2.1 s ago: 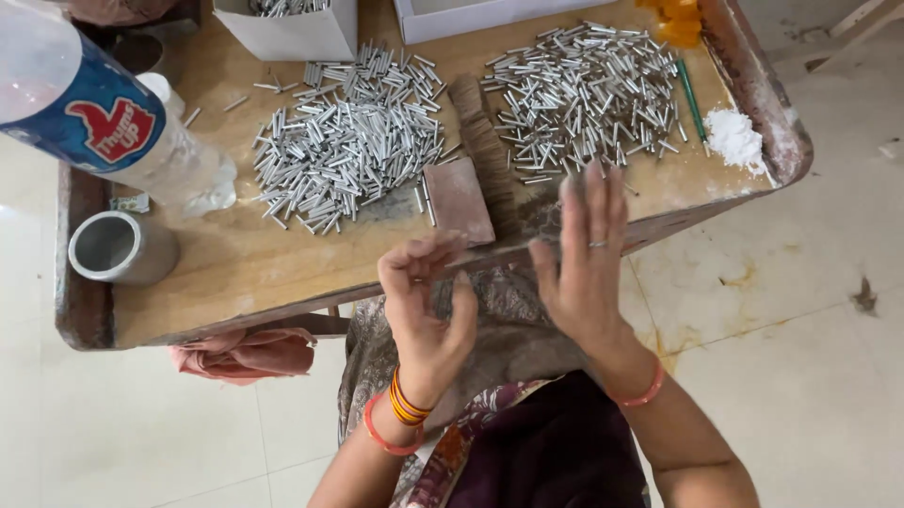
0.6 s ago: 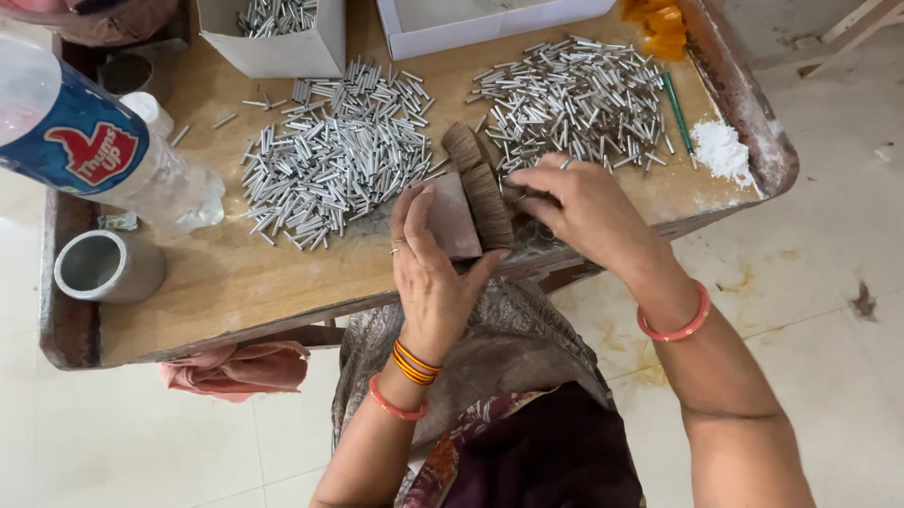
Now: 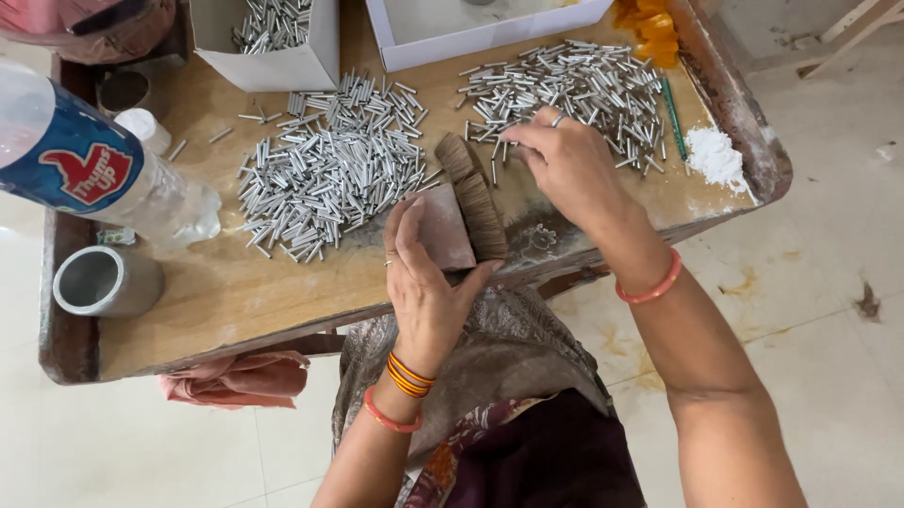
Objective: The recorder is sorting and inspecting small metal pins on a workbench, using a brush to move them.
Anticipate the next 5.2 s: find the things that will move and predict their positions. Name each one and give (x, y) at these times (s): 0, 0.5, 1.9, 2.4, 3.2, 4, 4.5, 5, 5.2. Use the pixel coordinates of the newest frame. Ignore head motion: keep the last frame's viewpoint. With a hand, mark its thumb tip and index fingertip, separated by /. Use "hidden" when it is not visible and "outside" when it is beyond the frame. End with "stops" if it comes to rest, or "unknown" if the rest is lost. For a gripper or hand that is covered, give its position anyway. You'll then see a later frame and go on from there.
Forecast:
small tuft of brown bristles: hidden hidden hidden hidden hidden hidden (496, 232) (515, 238) (542, 244)
left hand: (494, 262)/(415, 199) (496, 267)/(414, 199) (402, 240)/(411, 165) (465, 278)/(424, 198) (396, 286)/(399, 200) (448, 257)/(447, 223) (490, 243)/(488, 210) (492, 243)/(485, 228) (502, 282)/(483, 217)
right hand: (518, 149)/(506, 137) (526, 164)/(510, 136) (503, 249)/(486, 202) (496, 260)/(500, 229) (578, 256)/(562, 175) (502, 255)/(499, 233) (505, 241)/(505, 225) (524, 236)/(529, 227) (550, 260)/(553, 247)

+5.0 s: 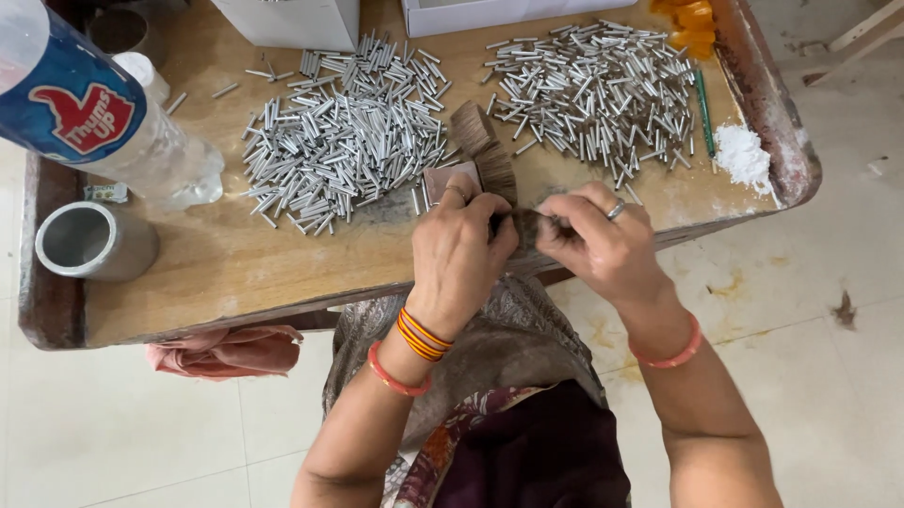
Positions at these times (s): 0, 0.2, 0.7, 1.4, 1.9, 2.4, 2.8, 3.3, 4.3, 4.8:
small silver metal tube: (415, 202) (415, 202) (415, 202) (415, 202) (430, 220) (444, 239) (501, 294) (488, 294) (473, 306) (469, 306)
small tuft of brown bristles: (534, 220) (559, 229) (533, 253) (498, 296) (561, 230) (555, 259) (530, 289) (515, 293) hidden hidden
left hand: (508, 225)/(503, 208) (517, 266)/(505, 196) (499, 290)/(488, 269) (490, 298)/(474, 255) (415, 205)/(398, 202) (432, 250)/(433, 241) (495, 298)/(451, 258) (475, 290)/(423, 271) (468, 305)/(409, 276) (459, 301)/(408, 276)
right hand: (543, 219)/(551, 209) (565, 246)/(570, 232) (558, 265)/(564, 255) (509, 309)/(509, 301) (557, 224)/(557, 223) (540, 262)/(542, 256) (524, 288)/(523, 284) (504, 300)/(505, 280) (486, 311)/(484, 299) (473, 319)/(476, 284)

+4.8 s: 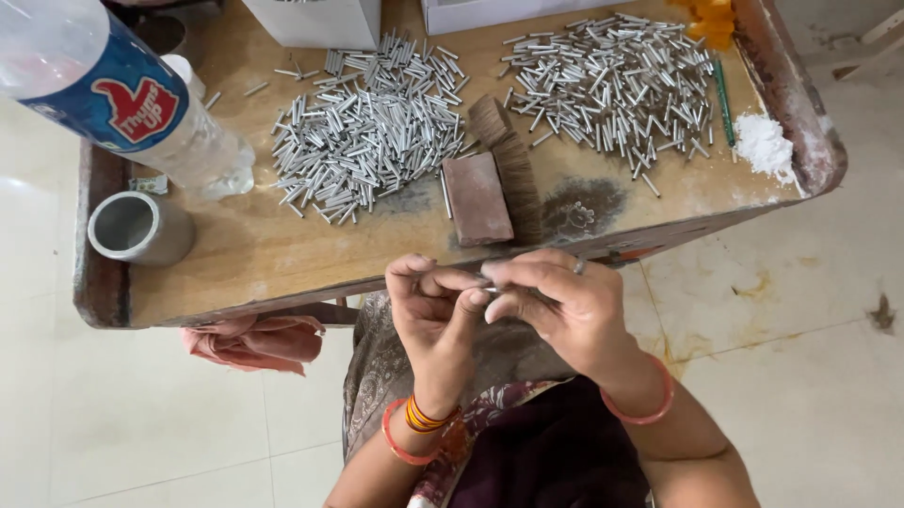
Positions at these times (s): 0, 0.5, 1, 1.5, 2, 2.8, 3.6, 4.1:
small silver metal tube: (490, 289) (509, 278) hidden hidden hidden hidden hidden hidden
small tuft of brown bristles: hidden hidden hidden hidden (543, 218) (553, 245) (540, 268) (583, 223)
left hand: (479, 286)/(431, 261) (491, 273)/(457, 251) (532, 235)/(501, 171) (527, 222)/(527, 185) (537, 219)/(534, 203) (529, 273)/(511, 231) (479, 274)/(463, 251) (415, 199)/(406, 196)
right hand: (493, 303)/(497, 269) (534, 271)/(524, 260) (602, 191)/(583, 130) (547, 222)/(537, 200) (550, 220)/(554, 208) (574, 257)/(579, 248) (547, 263)/(547, 262) (572, 219)/(573, 215)

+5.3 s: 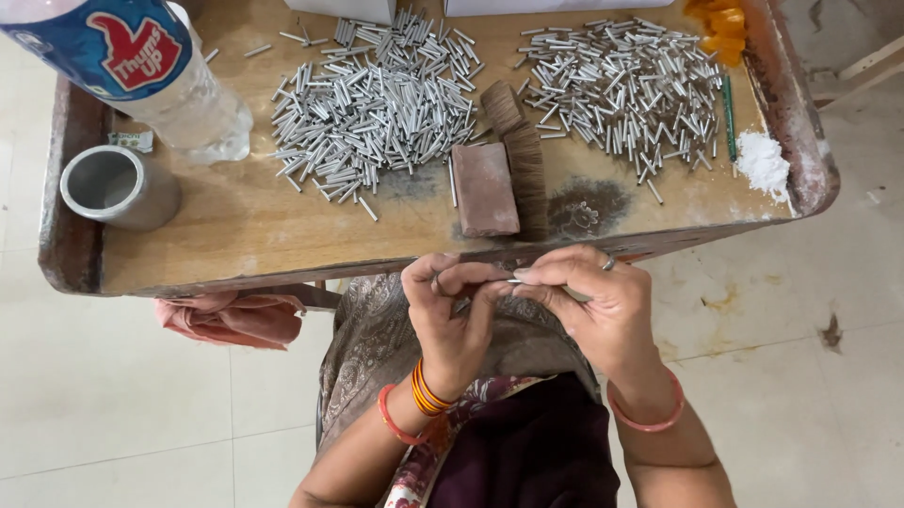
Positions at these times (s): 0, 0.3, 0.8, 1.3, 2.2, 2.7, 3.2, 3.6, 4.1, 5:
small silver metal tube: (514, 282) (505, 288) (499, 292) (498, 293) hidden hidden hidden hidden hidden hidden
small silver metal tube: (367, 209) (367, 209) (367, 209) (367, 209) (367, 209) (367, 209) (367, 209) (367, 209) (367, 209) (407, 209)
small tuft of brown bristles: hidden hidden hidden hidden hidden (546, 221) (581, 219) (552, 254) (532, 283) (589, 233)
left hand: (495, 279)/(449, 262) (494, 287)/(439, 261) (490, 290)/(438, 264) (485, 283)/(444, 252) (524, 228)/(531, 196) (541, 226)/(539, 206) (541, 243)/(535, 187) (525, 281)/(518, 249) (518, 280)/(497, 235) (402, 215)/(391, 213)
right hand: (521, 288)/(526, 272) (515, 297)/(518, 283) (512, 298)/(511, 287) (505, 288)/(508, 271) (552, 226)/(550, 206) (552, 223)/(559, 213) (592, 249)/(597, 223) (572, 271)/(578, 257) (531, 301)/(542, 281) (581, 230)/(585, 228)

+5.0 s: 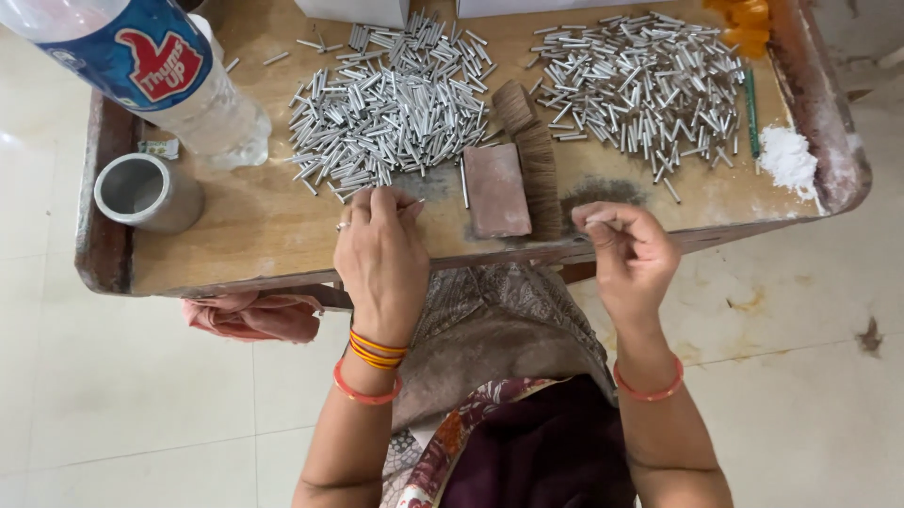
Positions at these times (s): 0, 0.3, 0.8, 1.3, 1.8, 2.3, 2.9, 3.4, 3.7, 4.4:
small silver metal tube: (415, 203) (541, 270) (543, 273) (527, 276) (529, 283) (522, 283) (598, 149) stops
small tuft of brown bristles: (600, 223) (572, 269) (570, 273) (577, 285) (568, 289) hidden hidden hidden hidden hidden
small tuft of brown bristles: hidden hidden hidden hidden hidden hidden hidden (555, 216) (581, 218) (570, 243)
left hand: (410, 209)/(399, 208) (532, 278)/(526, 257) (530, 277)/(474, 239) (510, 274)/(460, 253) (509, 282)/(457, 250) (513, 275)/(469, 249) (527, 230)/(521, 185) (551, 224)/(554, 200) (552, 228)/(548, 208) (549, 277)/(535, 236)
right hand: (593, 220)/(597, 218) (566, 268)/(565, 264) (560, 270)/(564, 267) (535, 286)/(543, 269) (530, 298)/(534, 279) (555, 273)/(540, 264) (613, 209)/(622, 148) (563, 229)/(564, 210) (587, 224)/(597, 214) (589, 261)/(595, 250)

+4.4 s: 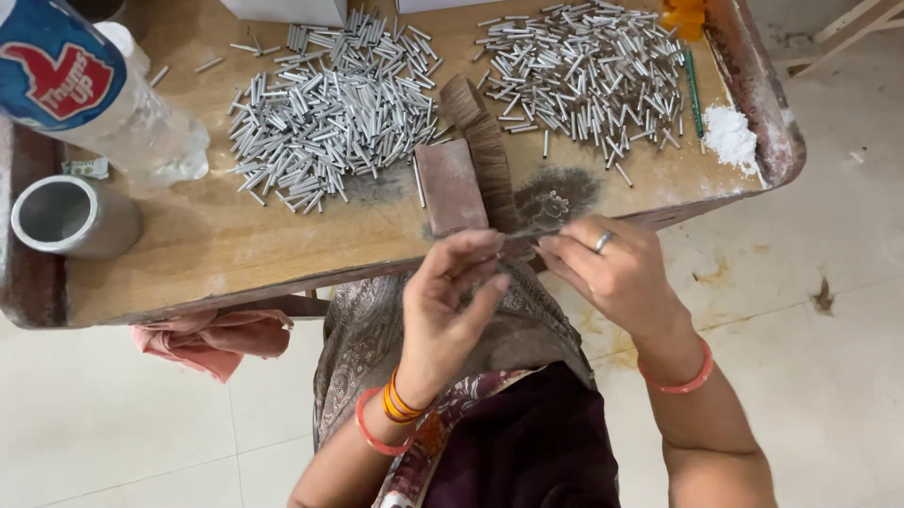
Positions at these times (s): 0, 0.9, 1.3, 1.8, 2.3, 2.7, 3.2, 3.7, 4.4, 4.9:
small silver metal tube: hidden hidden hidden (504, 266) (500, 274) (489, 275) (484, 282) (474, 292) (470, 275) hidden
small tuft of brown bristles: (524, 244) (551, 234) (554, 211) (534, 264) (528, 270) (513, 275) (520, 284) hidden hidden hidden
left hand: (504, 281)/(486, 241) (381, 259)/(383, 243) (373, 197)/(374, 190) (494, 278)/(491, 264) (493, 281)/(435, 237) (471, 273)/(423, 259) (470, 286)/(412, 257) (466, 293)/(409, 265) (462, 277)/(423, 251) (500, 241)/(472, 176)
right hand: (544, 261)/(548, 249) (537, 240)/(537, 238) (551, 206)/(554, 204) (536, 265)/(535, 259) (517, 270)/(518, 266) (505, 297)/(504, 244) (487, 295)/(488, 280) (490, 297)/(485, 285) (485, 303)/(482, 266) (560, 200)/(566, 148)

